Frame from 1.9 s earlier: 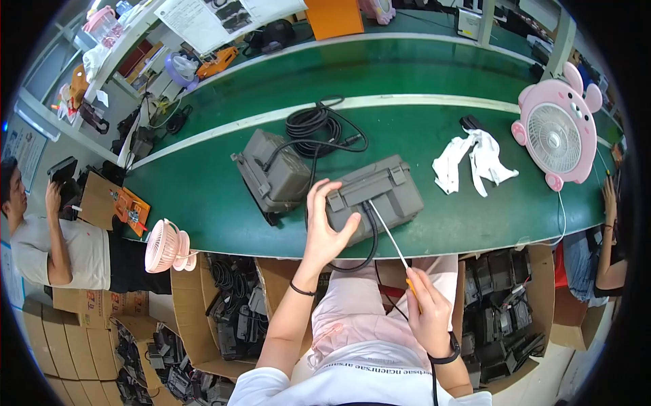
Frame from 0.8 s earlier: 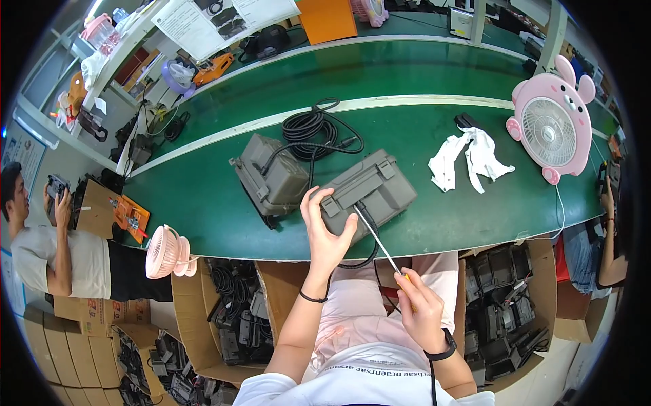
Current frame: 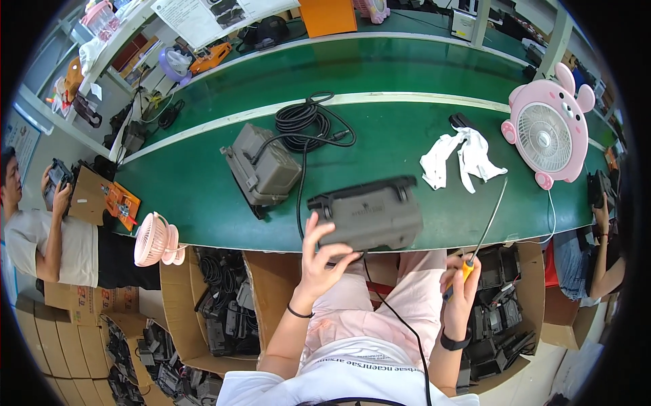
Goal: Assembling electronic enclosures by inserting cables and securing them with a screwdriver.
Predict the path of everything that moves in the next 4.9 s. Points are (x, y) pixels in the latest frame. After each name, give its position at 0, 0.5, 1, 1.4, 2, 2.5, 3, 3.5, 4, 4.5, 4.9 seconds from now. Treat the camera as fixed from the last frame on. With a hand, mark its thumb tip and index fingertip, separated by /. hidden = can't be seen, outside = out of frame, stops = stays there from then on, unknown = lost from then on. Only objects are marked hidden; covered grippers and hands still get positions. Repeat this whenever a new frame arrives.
gray plastic enclosure: (366, 215) (369, 231) (381, 222) (378, 226) (395, 234) (383, 227) (361, 222) (367, 222) (323, 237) (315, 257) (328, 252)
yellow-handled screwdriver: (477, 249) (440, 215) (441, 219) (443, 220) (442, 217) (432, 210) (429, 211) (438, 226) (425, 244) (445, 238) (436, 243)
left hand: (353, 252)/(346, 249) (342, 250)/(311, 210) (342, 209)/(331, 195) (336, 216)/(325, 206) (392, 203)/(384, 199) (375, 204)/(372, 199) (401, 237)/(391, 234) (339, 252)/(298, 208) (278, 248)/(293, 236) (271, 274)/(278, 263) (282, 269)/(290, 261)
right hand: (459, 268)/(463, 255) (403, 262)/(431, 222) (409, 253)/(437, 222) (406, 255)/(436, 221) (401, 265)/(439, 220) (388, 259)/(421, 216) (381, 264)/(417, 221) (380, 264)/(424, 230) (393, 270)/(407, 253) (426, 256)/(435, 239) (419, 274)/(417, 253)

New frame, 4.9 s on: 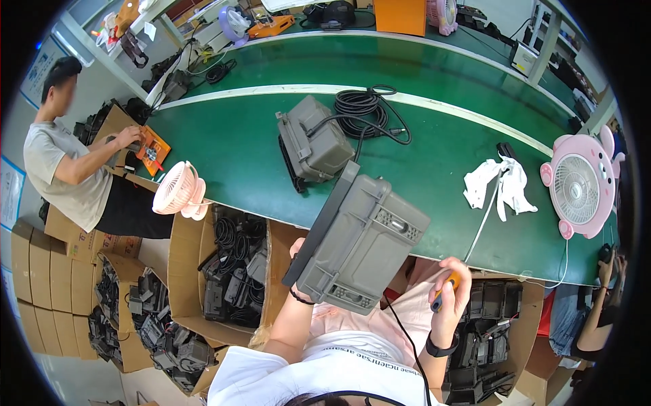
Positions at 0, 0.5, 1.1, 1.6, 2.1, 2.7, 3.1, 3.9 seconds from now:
gray plastic enclosure: (358, 242) (365, 230) (419, 213) (435, 216) (454, 226) (456, 224) (461, 229) (317, 255)
yellow-handled screwdriver: (467, 257) (468, 256) (475, 239) (485, 239) (501, 251) (501, 247) (482, 287) (482, 267)
coiled black cable: (360, 111) (360, 111) (360, 111) (360, 111) (384, 139) (415, 157) (375, 220) hidden
left hand: (308, 247)/(318, 242) (312, 248)/(322, 223) (420, 265)/(384, 210) (370, 152)/(371, 135) (381, 171)/(390, 147) (411, 160)/(408, 118) (369, 240)/(372, 225) (269, 240)/(291, 224)
right hand: (444, 282)/(447, 262) (415, 300)/(428, 271) (409, 266)/(459, 227) (433, 263)/(467, 240) (452, 275)/(482, 247) (458, 269)/(481, 240) (463, 288)/(485, 254) (440, 279)/(442, 276)

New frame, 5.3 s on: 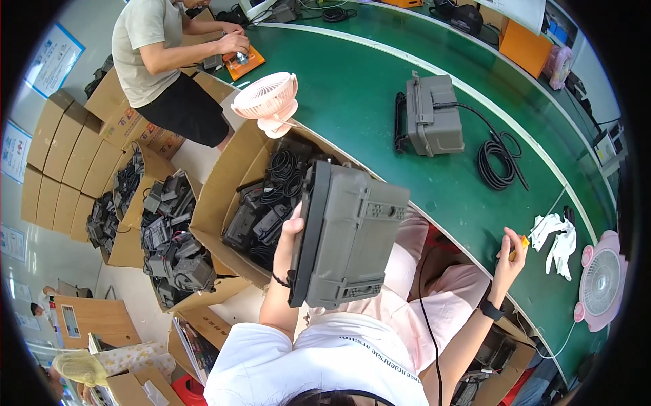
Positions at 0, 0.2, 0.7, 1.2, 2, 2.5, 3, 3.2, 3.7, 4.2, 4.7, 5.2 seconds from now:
gray plastic enclosure: (348, 235) (331, 237) (271, 207) (287, 215) hidden hidden hidden hidden hidden hidden hidden hidden
gray plastic enclosure: (430, 115) (430, 115) (430, 115) (430, 115) (497, 171) (493, 206) (485, 206) (485, 205) (484, 207) (483, 214) (486, 211) (486, 208)
yellow-handled screwdriver: (532, 232) (532, 233) (531, 234) (528, 239) (539, 276) (541, 243) (539, 237) (541, 237) (538, 245) (534, 269) (537, 259) (539, 243)
left hand: (304, 220)/(323, 197) (279, 224)/(294, 197) (277, 207)/(256, 178) (293, 197)/(287, 182) (471, 215)/(495, 216) (463, 226)/(502, 212) (453, 215)/(463, 172) (453, 215)/(460, 172) (454, 225)/(443, 173) (446, 236)/(446, 194) (450, 229)/(453, 184) (451, 223)/(453, 179)
right hand: (506, 236)/(506, 230) (508, 236)/(508, 230) (509, 238)/(509, 232) (505, 245)/(503, 240) (519, 263)/(523, 254) (499, 247)/(517, 236) (499, 242)/(510, 237) (501, 239)/(512, 235) (498, 246)/(509, 244) (493, 266)/(502, 269) (493, 261)/(505, 256) (497, 247)/(509, 240)

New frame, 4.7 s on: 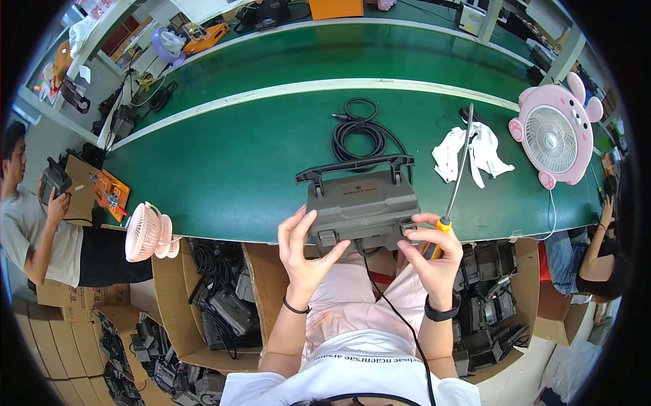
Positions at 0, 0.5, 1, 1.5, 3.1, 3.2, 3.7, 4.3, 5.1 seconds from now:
gray plastic enclosure: (361, 209) (360, 206) (360, 202) (360, 201) (363, 191) (361, 196) (357, 202) (330, 182) (330, 182)
yellow-handled screwdriver: (450, 207) (442, 190) (444, 186) (454, 191) (416, 163) (420, 173) (425, 192) (429, 193) (475, 164)
coiled black cable: (358, 141) (358, 141) (358, 141) (358, 141) (358, 141) (358, 141) (343, 122) (348, 178) (391, 202)
left hand: (346, 241)/(314, 210) (342, 237)/(311, 205) (340, 229)/(309, 193) (340, 229)/(307, 193) (320, 151)/(310, 153) (314, 114)/(305, 120) (331, 118)/(328, 102) (379, 212)/(380, 197) (424, 203)/(426, 193)
right hand: (403, 243)/(410, 233) (397, 229)/(404, 216) (399, 221)/(410, 200) (406, 216)/(415, 210) (392, 190)/(407, 156) (391, 203)/(411, 167) (381, 226)/(411, 190) (390, 207)/(414, 190) (444, 200)/(452, 188)

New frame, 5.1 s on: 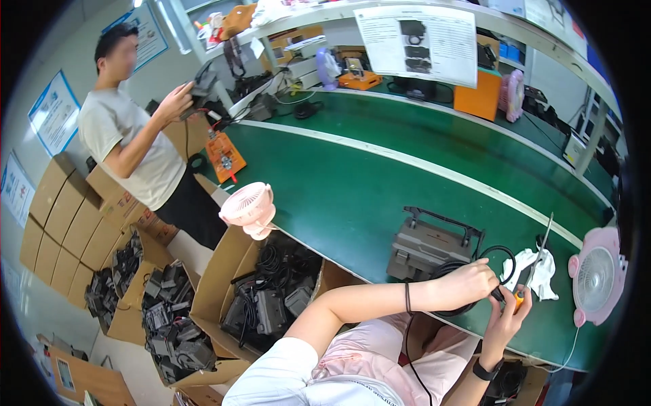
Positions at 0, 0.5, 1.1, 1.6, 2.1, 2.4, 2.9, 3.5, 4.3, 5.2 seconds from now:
yellow-handled screwdriver: (529, 276) (518, 268) (513, 279) (506, 277) (507, 278) (507, 276) (507, 277) (505, 279) (503, 283) (507, 275)
left hand: (482, 293)/(486, 286) (479, 287)/(484, 280) (476, 291)/(482, 284) (474, 294)/(480, 285) (474, 297)/(480, 287) (474, 296)/(479, 287) (475, 296)/(478, 288) (473, 296)/(480, 287) (457, 308)/(480, 278) (398, 200)/(385, 176)
right hand: (496, 299)/(506, 289) (495, 289)/(498, 285) (488, 299)/(497, 290) (484, 301)/(494, 293) (484, 301)/(493, 293) (485, 301)/(493, 293) (485, 302)/(493, 294) (484, 301)/(492, 294) (479, 307)/(485, 299) (482, 301)/(489, 294)

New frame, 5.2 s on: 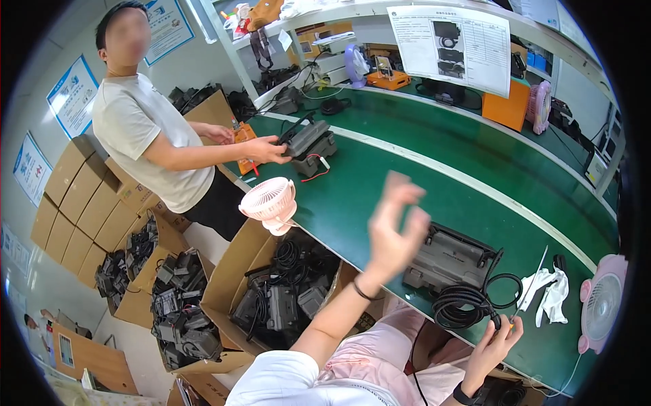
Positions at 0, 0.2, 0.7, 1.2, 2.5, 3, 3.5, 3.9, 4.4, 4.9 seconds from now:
gray plastic enclosure: (451, 262) (451, 262) (451, 262) (451, 262) (451, 262) (447, 255) (446, 255) (426, 257) (409, 256) (257, 266)
coiled black cable: (462, 307) (462, 307) (465, 303) (462, 306) (459, 307) (460, 300) (457, 300) (434, 296) (412, 296) (272, 283)
left hand: (427, 212)/(416, 187) (363, 194)/(355, 178) (481, 319)/(494, 308) (483, 319)/(490, 309) (433, 290)/(438, 258) (462, 288)/(493, 274) (448, 277)/(491, 264) (434, 283)/(452, 275) (400, 276)/(425, 273) (258, 277)/(260, 257)
right hand: (495, 322)/(503, 316) (496, 324)/(503, 317) (495, 326)/(504, 318) (495, 324)/(503, 318) (493, 317)/(496, 315) (491, 316)/(499, 310) (512, 314)/(508, 308) stops

